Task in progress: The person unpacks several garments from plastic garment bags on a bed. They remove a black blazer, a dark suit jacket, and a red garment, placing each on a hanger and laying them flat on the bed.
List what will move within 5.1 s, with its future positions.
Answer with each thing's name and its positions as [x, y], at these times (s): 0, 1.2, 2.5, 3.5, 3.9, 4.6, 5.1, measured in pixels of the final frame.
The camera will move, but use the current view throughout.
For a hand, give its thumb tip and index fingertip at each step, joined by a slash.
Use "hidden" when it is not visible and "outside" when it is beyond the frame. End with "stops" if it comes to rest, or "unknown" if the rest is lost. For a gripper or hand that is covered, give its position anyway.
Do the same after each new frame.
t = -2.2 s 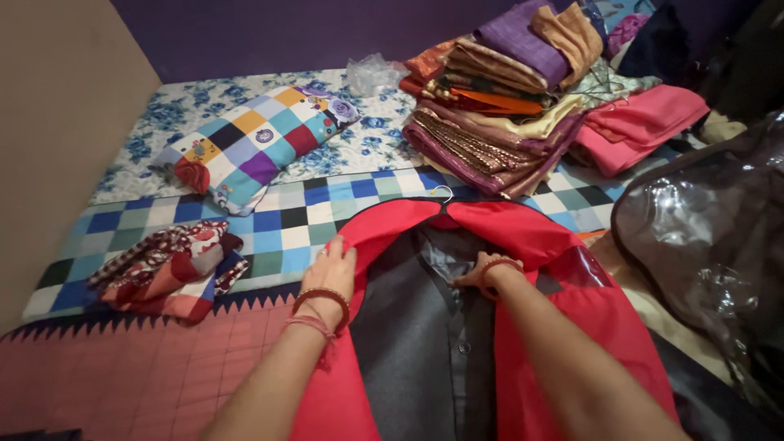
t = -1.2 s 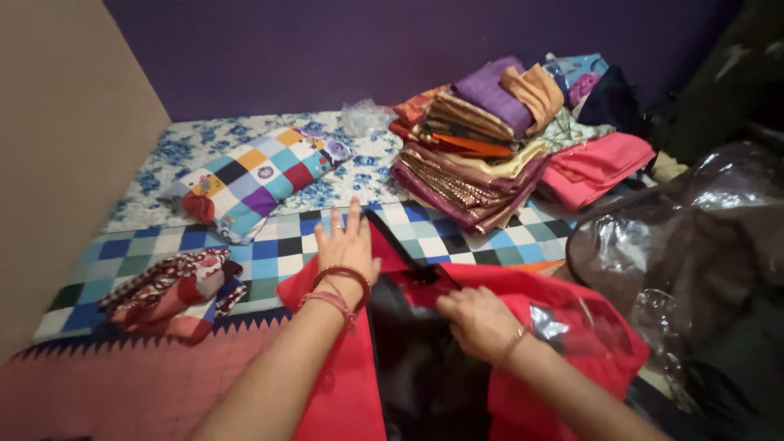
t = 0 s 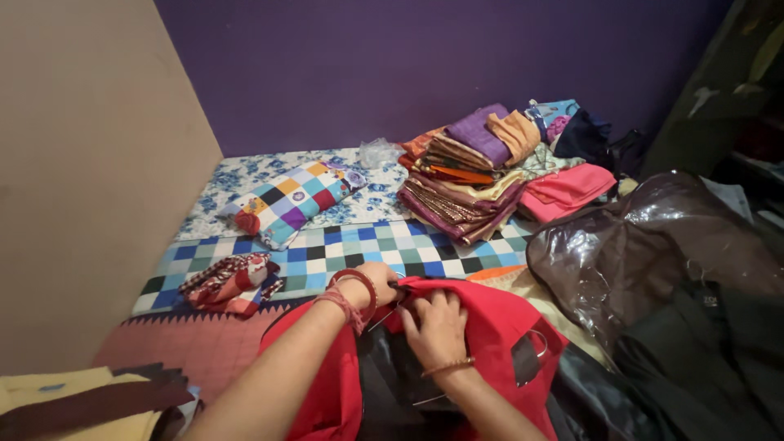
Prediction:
red garment bag: [472, 349] [450, 349] [420, 369] [437, 409] outside stops
black vest: [402, 386] [409, 387] [416, 384] [426, 381] [427, 397] [378, 386] [383, 356]
wire hanger with yellow tip: [404, 337] [411, 321] [414, 322] [433, 283] [438, 269] [393, 208] [419, 115]
left hand: [398, 293]/[393, 289] [399, 280]/[382, 280] [404, 283]/[403, 289] [293, 276]/[291, 244] [328, 234]/[334, 226] [327, 205]/[315, 197] [370, 68]/[344, 65]
right hand: [405, 312]/[417, 305] [417, 304]/[418, 295] [427, 277]/[421, 281] [535, 229]/[541, 235] [518, 198]/[529, 206] [528, 287]/[517, 253] [532, 174]/[562, 75]

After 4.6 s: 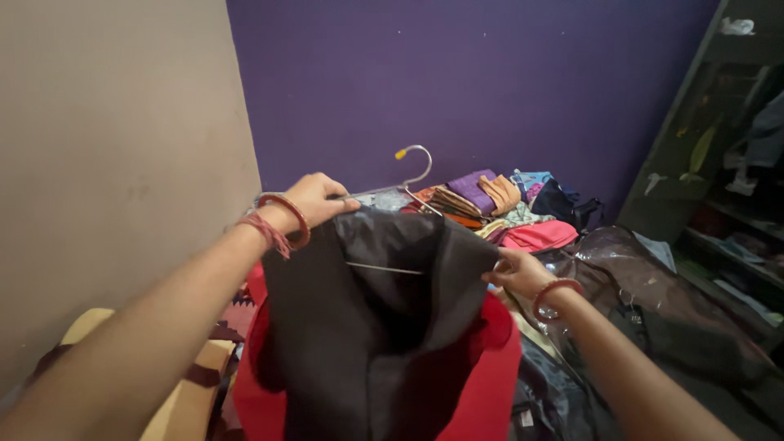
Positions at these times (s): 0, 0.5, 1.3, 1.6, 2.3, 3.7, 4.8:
red garment bag: [429, 398] [429, 398] [429, 398] [429, 398] [359, 350] [233, 281] [233, 281]
black vest: [374, 331] [381, 290] [525, 239] [551, 303] [537, 325] [454, 289] [431, 318]
wire hanger with yellow tip: [394, 227] [413, 164] [579, 84] [585, 149] [551, 206] [482, 176] [459, 212]
left hand: [356, 205]/[348, 203] [387, 136]/[375, 133] [344, 125]/[332, 150] [351, 259]/[333, 260] [345, 315]/[332, 310] [425, 152]/[411, 153] [374, 219]/[354, 157]
right hand: [480, 278]/[476, 259] [468, 194]/[485, 146] [644, 46]/[644, 40] [628, 133]/[624, 132] [584, 181]/[586, 184] [532, 163]/[532, 155] [479, 177]/[477, 177]

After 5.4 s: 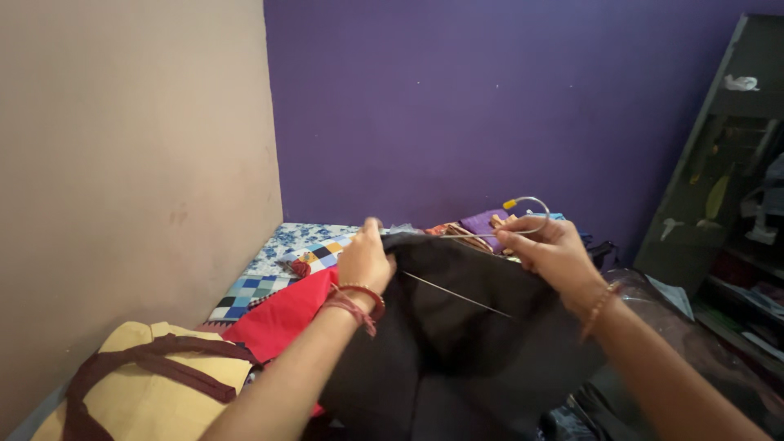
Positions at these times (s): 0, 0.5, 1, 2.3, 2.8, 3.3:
red garment bag: [284, 316] [284, 316] [284, 316] [284, 316] [303, 295] [281, 228]
black vest: [447, 355] [424, 358] [472, 374] [443, 404] stops
wire hanger with yellow tip: [472, 260] [456, 285] [465, 233] [350, 322] [367, 330] [324, 288]
left hand: [389, 254]/[380, 228] [364, 251]/[359, 246] [417, 239]/[409, 252] [286, 316]/[268, 294] [279, 369]/[265, 391] [245, 255]/[241, 258]
right hand: [505, 235]/[500, 233] [535, 270]/[522, 269] [529, 214]/[514, 210] [425, 330]/[423, 344] [404, 355]/[397, 357] [353, 315]/[346, 314]

